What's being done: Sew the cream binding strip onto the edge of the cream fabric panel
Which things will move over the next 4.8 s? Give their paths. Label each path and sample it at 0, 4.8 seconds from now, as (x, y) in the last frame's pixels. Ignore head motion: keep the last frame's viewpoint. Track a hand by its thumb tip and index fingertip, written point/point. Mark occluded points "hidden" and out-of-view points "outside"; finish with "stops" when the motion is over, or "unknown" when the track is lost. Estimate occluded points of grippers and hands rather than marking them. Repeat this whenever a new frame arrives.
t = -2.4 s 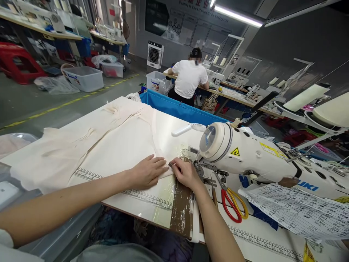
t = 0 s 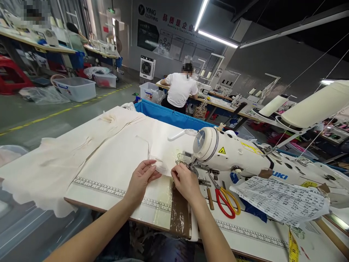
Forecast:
cream fabric panel with binding: (161, 160) (126, 185)
right hand: (175, 171)/(172, 175) (125, 243)/(116, 254)

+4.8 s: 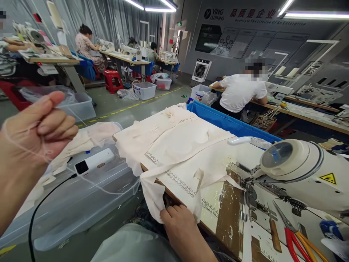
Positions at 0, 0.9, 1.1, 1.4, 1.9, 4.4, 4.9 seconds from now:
cream fabric panel with binding: (177, 171) (186, 178) (185, 178) (185, 179) (187, 183) stops
red and yellow scissors: (294, 237) (296, 240) (300, 244) (305, 253) (264, 223) hidden hidden
loose length of cream thread: (76, 171) (160, 202) (163, 208) (165, 199) (154, 186) hidden hidden
left hand: (58, 99)/(66, 96) (186, 208)/(187, 203) (190, 199)/(179, 201) (190, 194)/(176, 192) (204, 172)/(193, 177) unknown
right hand: (171, 218)/(164, 222) (285, 236)/(280, 230) (301, 245)/(302, 243) outside (259, 221)/(271, 226) unknown

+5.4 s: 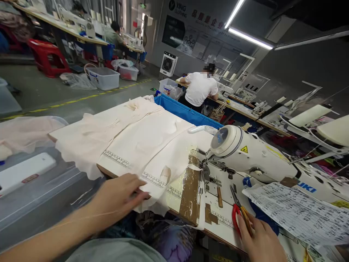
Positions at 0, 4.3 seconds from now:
cream fabric panel with binding: (157, 175) (160, 165)
red and yellow scissors: (239, 213) (246, 219)
left hand: (141, 192)/(142, 190) (168, 186)/(162, 191)
right hand: (236, 212)/(237, 215) (183, 217)/(177, 206)

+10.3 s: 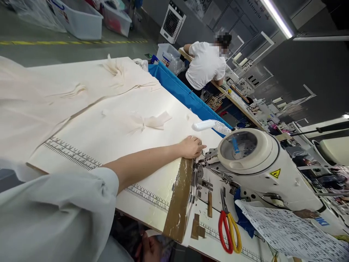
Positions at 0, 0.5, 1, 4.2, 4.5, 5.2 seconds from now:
small metal bobbin case: hidden hidden hidden hidden (126, 219) (131, 258)

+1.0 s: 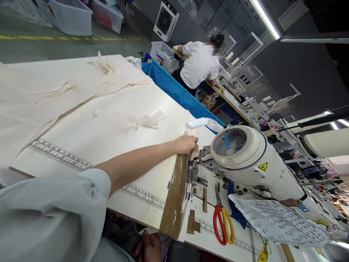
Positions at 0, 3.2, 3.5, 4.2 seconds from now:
cream fabric panel with binding: (192, 135) (193, 142) stops
small metal bobbin case: hidden hidden (122, 219) (127, 257)

